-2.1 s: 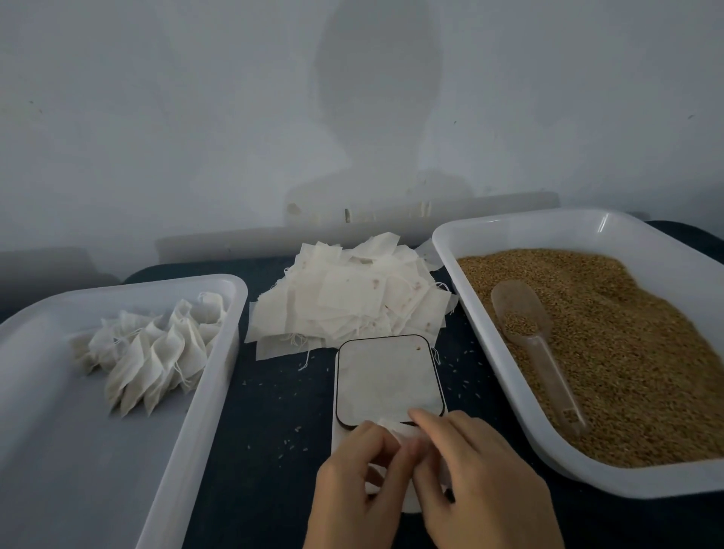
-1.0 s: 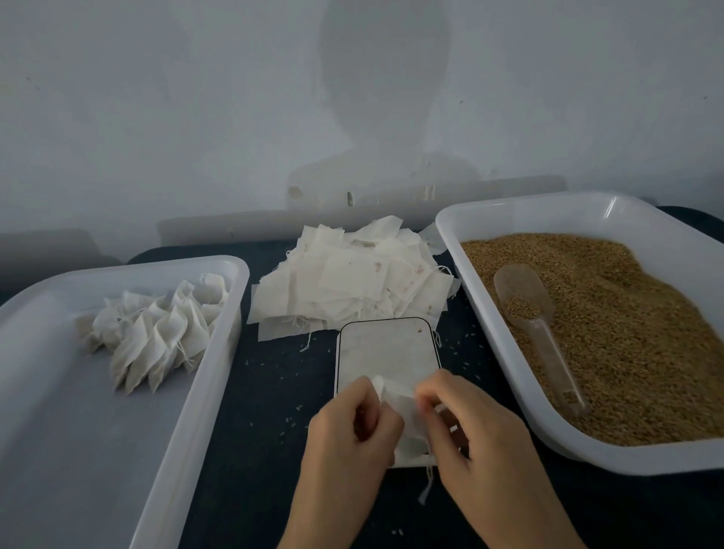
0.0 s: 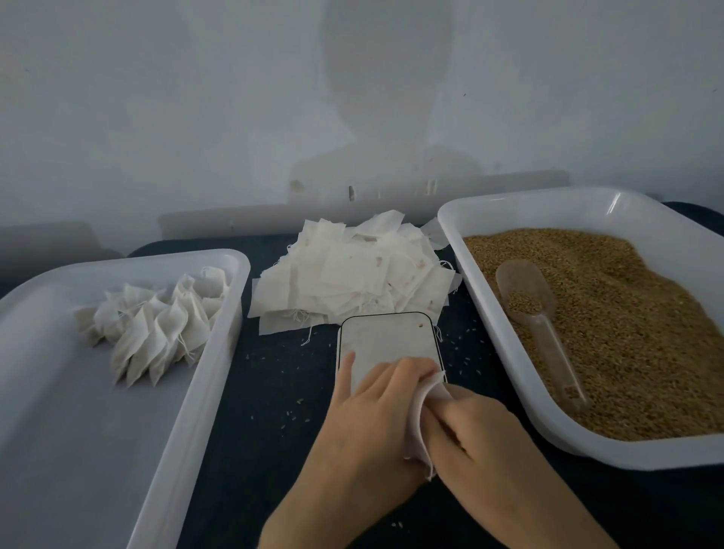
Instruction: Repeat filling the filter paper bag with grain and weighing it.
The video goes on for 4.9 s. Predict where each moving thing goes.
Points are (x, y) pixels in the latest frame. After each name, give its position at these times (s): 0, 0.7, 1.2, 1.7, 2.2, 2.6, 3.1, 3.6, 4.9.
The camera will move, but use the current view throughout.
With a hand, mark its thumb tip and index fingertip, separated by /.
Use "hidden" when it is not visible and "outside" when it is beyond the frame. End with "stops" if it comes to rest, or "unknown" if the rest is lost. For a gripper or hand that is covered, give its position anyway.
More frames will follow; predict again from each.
clear plastic scoop: (537, 321) (550, 308) (553, 319) (589, 292) (564, 296) (532, 294) (532, 295) (530, 295) (525, 295)
white filter paper bag: (422, 421) (398, 383) (397, 386) (394, 381) (403, 339) (404, 339) (405, 344) stops
left hand: (430, 471)/(444, 379) (413, 391)/(410, 363) (412, 394)/(414, 375) (422, 384)/(412, 363) (415, 351)/(412, 313) (418, 345)/(410, 309) (423, 353)/(413, 316) (424, 353)/(413, 320) (430, 353)/(418, 320)
right hand: (398, 397)/(414, 439) (548, 334)/(576, 344) (557, 322)/(575, 332) (589, 317)/(585, 313) (642, 300)/(554, 284) (576, 300)/(521, 270) (573, 305)/(506, 270) (570, 310)/(535, 300) (567, 306)/(526, 297)

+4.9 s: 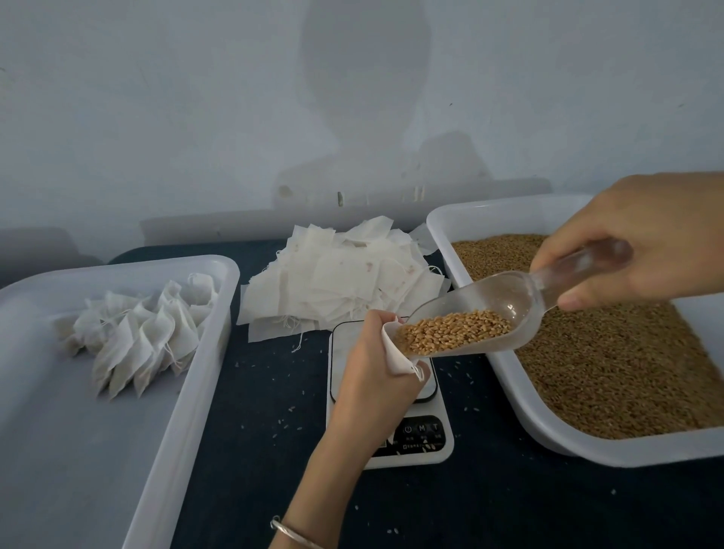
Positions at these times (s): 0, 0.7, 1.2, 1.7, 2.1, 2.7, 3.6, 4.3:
clear plastic scoop: (518, 301) (513, 303) (489, 266) (511, 272) (508, 276) (501, 280) (477, 296) (476, 294)
white filter paper bag: (398, 352) (385, 346) (365, 333) (356, 346) (361, 343) (361, 343) (378, 342) (388, 344)
left hand: (422, 358)/(411, 326) (411, 346)/(399, 320) (415, 334)/(358, 263) (353, 323)/(340, 283) (342, 308)/(319, 281) (279, 340)/(287, 328) (363, 308)/(373, 312) (376, 307)/(384, 318)
right hand: (557, 311)/(516, 302) (549, 312)/(509, 301) (495, 287)/(491, 282) (515, 293)/(515, 288) (516, 295)/(516, 291) (508, 304)/(508, 291) (507, 311)/(469, 288) (504, 290)/(483, 283)

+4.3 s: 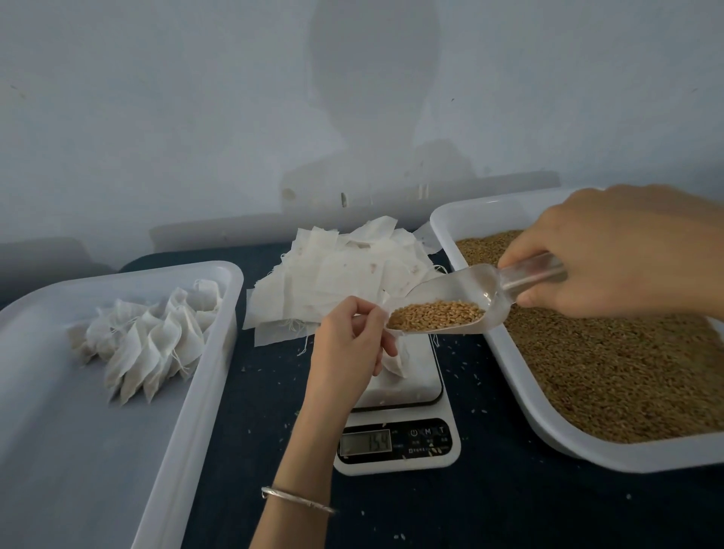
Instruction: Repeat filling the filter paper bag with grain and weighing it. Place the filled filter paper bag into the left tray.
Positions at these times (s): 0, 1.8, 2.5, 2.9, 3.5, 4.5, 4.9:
clear plastic scoop: (481, 293) (552, 296) (544, 313) (540, 322) (531, 342) stops
white filter paper bag: (391, 346) (352, 367) (354, 363) (174, 312) (131, 353) (103, 371) (103, 371)
white filter paper bag: hidden hidden hidden hidden hidden (402, 248) (371, 334)
white filter paper bag: hidden hidden hidden hidden hidden (420, 230) (430, 305)
left hand: (378, 310)/(387, 320) (263, 352)/(284, 360) (318, 348)/(326, 367) (125, 273)/(159, 273) (135, 337)/(136, 348) (397, 269)/(411, 276) (362, 348)/(373, 378)
right hand: (506, 291)/(484, 284) (557, 321)/(556, 304) (548, 336)/(553, 307) unknown

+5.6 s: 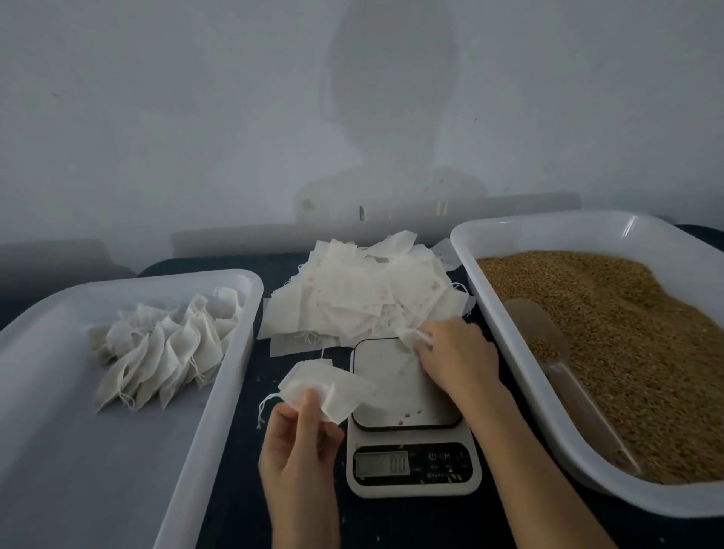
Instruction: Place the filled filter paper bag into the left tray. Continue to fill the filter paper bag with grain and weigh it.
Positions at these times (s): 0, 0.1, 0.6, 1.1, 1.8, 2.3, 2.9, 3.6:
clear plastic scoop: (554, 368) (554, 368) (554, 368) (554, 368) (554, 368) (554, 368) (557, 368) (574, 335)
white filter paper bag: (325, 391) (323, 389) (398, 380) (412, 377) (427, 381) (423, 404) (386, 387) (387, 389)
white filter paper bag: (414, 337) (406, 295) (378, 267) stops
left hand: (313, 395)/(321, 416) (312, 394)/(316, 417) (386, 365)/(402, 376) (412, 389)/(407, 416) (454, 431)/(445, 358) (464, 435)/(447, 365) (407, 397)/(402, 362) (406, 399)/(404, 365)
right hand: (417, 334)/(424, 333) (415, 294)/(417, 293) (368, 374)/(364, 348) (437, 368)/(429, 351) (447, 371)/(433, 379) (413, 383)/(432, 411) (549, 382)/(596, 397) (597, 340)/(614, 356)

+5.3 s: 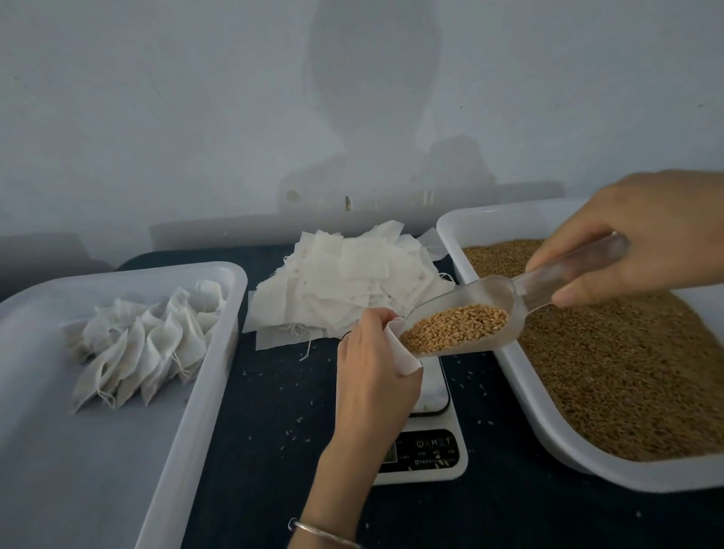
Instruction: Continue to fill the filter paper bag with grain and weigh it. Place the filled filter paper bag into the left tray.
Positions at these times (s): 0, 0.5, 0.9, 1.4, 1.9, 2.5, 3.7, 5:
clear plastic scoop: (505, 302) (491, 296) (520, 286) (547, 276) (541, 294) (541, 313) (542, 350) (542, 350)
white filter paper bag: (402, 351) (402, 351) (391, 347) (370, 344) (344, 373) (344, 373) (589, 290) (573, 291)
left hand: (410, 355)/(405, 317) (419, 360)/(407, 321) (410, 351)/(398, 321) (352, 325)/(314, 280) (277, 353)/(297, 343) (277, 368)/(285, 342) (297, 321)/(306, 312) (461, 358)/(425, 317)
right hand: (551, 301)/(490, 268) (529, 315)/(494, 277) unknown

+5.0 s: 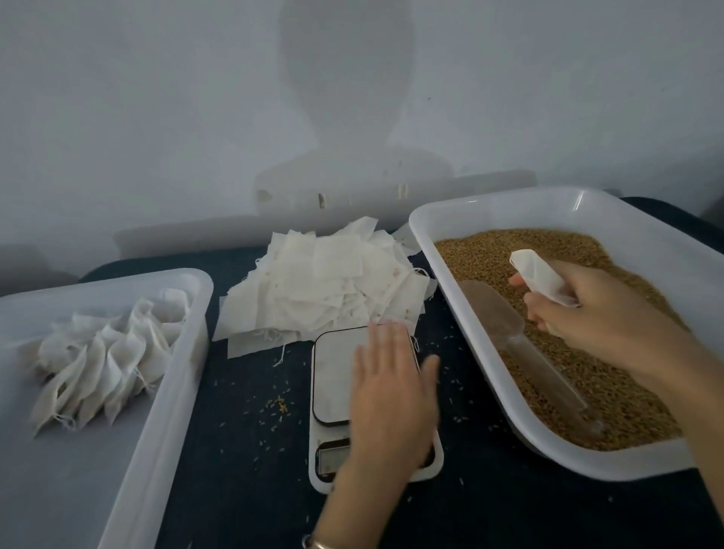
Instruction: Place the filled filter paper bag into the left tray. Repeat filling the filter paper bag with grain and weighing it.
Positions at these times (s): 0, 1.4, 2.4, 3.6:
white filter paper bag: (543, 281) (377, 353) (393, 356) (476, 317)
left hand: (433, 355)/(398, 314) (271, 339)/(283, 328) (261, 351)/(277, 347) (444, 298)/(467, 281)
right hand: (520, 295)/(505, 283) (376, 331)/(376, 297) (416, 350)/(433, 311) (551, 259)/(552, 237)

